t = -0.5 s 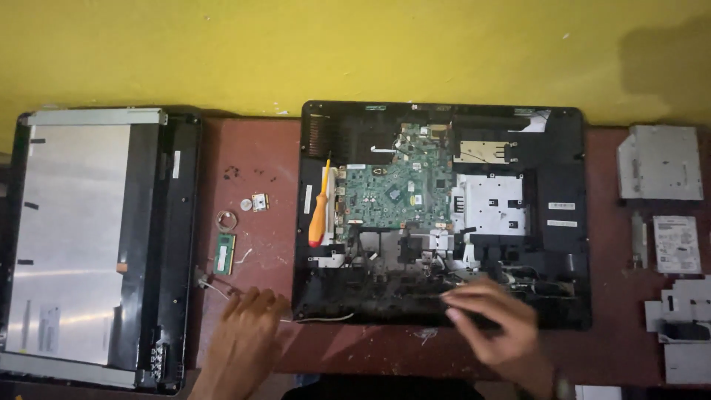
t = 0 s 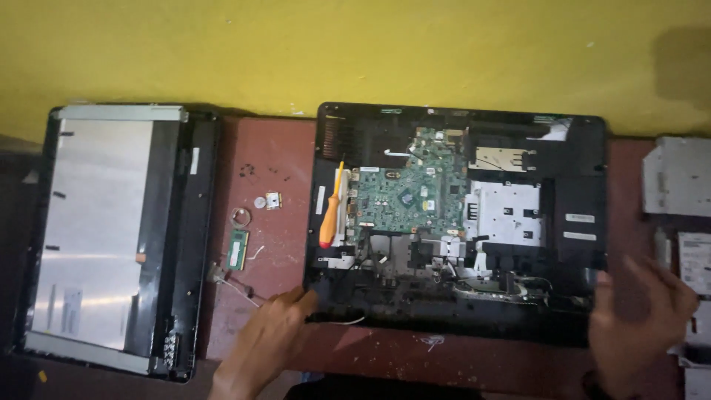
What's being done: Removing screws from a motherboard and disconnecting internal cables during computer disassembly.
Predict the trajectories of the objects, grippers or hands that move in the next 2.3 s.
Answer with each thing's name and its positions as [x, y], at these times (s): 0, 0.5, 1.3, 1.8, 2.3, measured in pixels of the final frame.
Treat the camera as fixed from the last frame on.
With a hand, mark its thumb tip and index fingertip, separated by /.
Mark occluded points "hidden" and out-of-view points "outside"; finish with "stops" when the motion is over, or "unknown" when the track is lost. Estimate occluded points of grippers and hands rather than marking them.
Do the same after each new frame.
left hand: [298, 326]/[315, 309] [274, 187]/[276, 187] [267, 179]/[270, 179] [295, 200]/[296, 199] [332, 220]/[333, 219]
right hand: [606, 271]/[625, 259] [661, 280]/[684, 268] [707, 297]/outside [644, 303]/[645, 290] [612, 285]/[615, 271]

